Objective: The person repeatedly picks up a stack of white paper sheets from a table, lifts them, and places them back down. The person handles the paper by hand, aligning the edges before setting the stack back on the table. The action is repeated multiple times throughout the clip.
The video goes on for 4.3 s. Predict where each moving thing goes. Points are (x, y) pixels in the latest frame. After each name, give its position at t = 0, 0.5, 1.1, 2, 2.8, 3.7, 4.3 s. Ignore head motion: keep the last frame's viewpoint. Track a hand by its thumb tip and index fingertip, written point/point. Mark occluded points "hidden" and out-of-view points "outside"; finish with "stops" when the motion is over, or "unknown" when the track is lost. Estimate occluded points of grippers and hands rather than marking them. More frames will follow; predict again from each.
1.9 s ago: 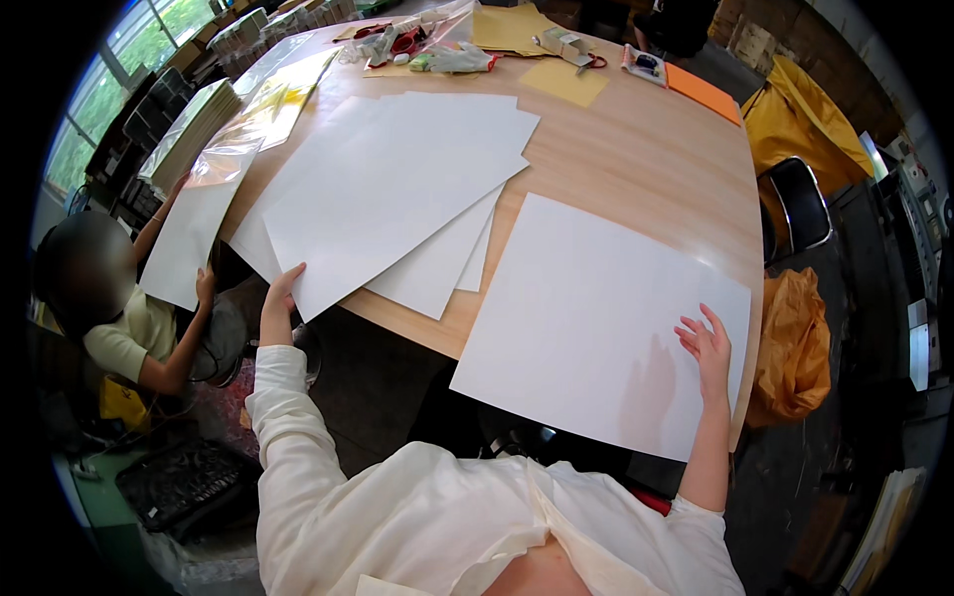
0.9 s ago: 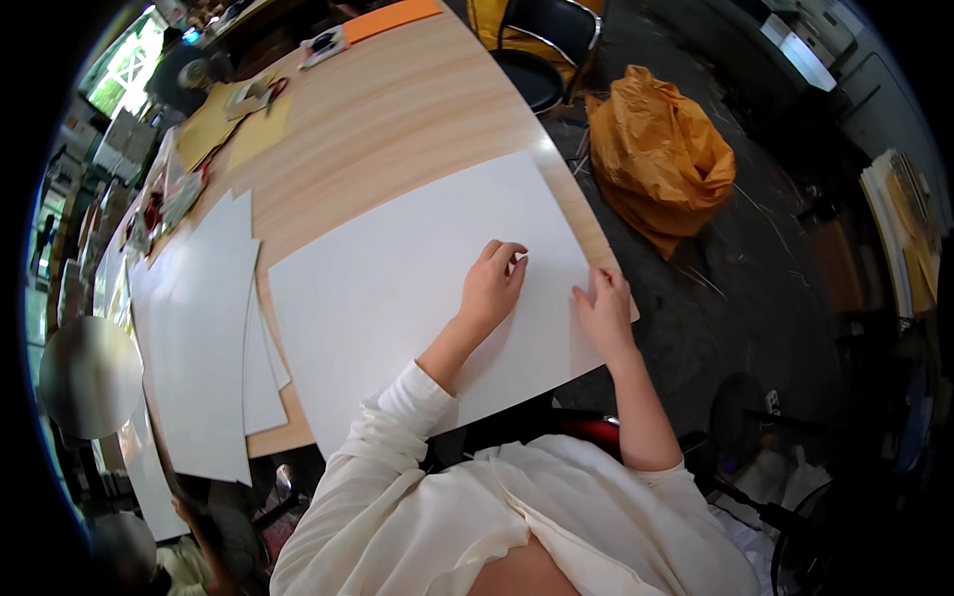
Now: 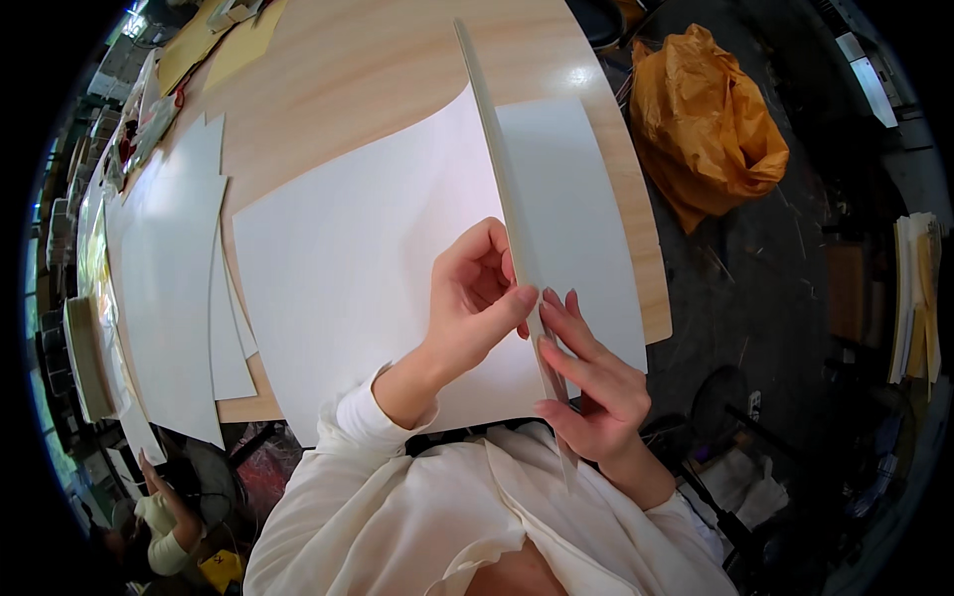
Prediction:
left hand: (538, 281)/(509, 270) (540, 299)/(511, 282) (539, 307)/(510, 290) (556, 336)/(505, 302) (554, 336)/(504, 304) (544, 328)/(503, 308) (541, 327)/(504, 306)
right hand: (530, 406)/(546, 331) (533, 420)/(588, 302) (539, 395)/(568, 291) unknown

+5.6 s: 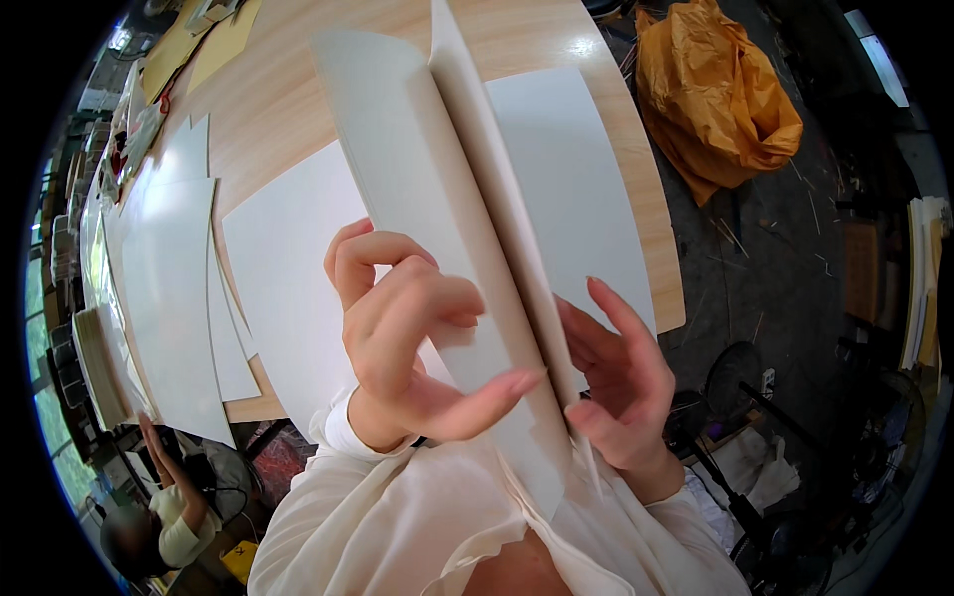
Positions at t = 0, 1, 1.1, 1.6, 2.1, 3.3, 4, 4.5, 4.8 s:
stack of white paper sheets: (410, 223) (385, 225) (385, 225) (386, 222) (388, 219) (380, 215) (399, 303) (131, 361) (282, 298)
left hand: (522, 364)/(458, 334) (514, 336)/(464, 312) (515, 338)/(464, 312) (508, 338)/(462, 307) (507, 337)/(460, 312) (511, 340)/(464, 307) (257, 202)/(212, 211) (182, 383)/(180, 375) (255, 352)/(258, 341)
right hand: (561, 409)/(588, 281) (534, 440)/(578, 289) (534, 442)/(578, 289) (540, 430)/(577, 285) (544, 433)/(579, 286) (555, 431)/(584, 279) (626, 214)/(610, 190) (790, 268)/(795, 222) (677, 210)/(683, 181)

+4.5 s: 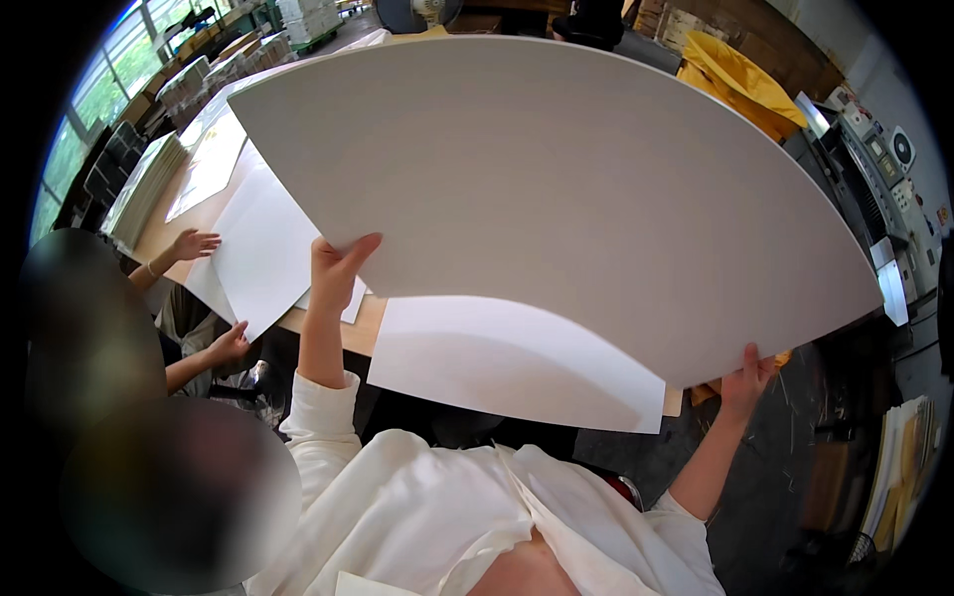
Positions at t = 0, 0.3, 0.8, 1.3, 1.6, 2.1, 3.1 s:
stack of white paper sheets: (552, 186) (540, 246) (419, 271) (310, 219) (317, 216) (319, 217) (386, 198)
left hand: (377, 238)/(378, 233) (405, 282)/(410, 279) (319, 347)/(323, 339) (274, 293)/(276, 294) (277, 290)/(276, 291) (277, 290)/(272, 293) (623, 337)/(625, 329)
right hand: (748, 345)/(753, 326) (695, 324)/(701, 313) (615, 240)/(611, 218) (574, 250)/(571, 245) (599, 289)/(597, 279) (592, 304)/(591, 294) (644, 365)/(662, 363)

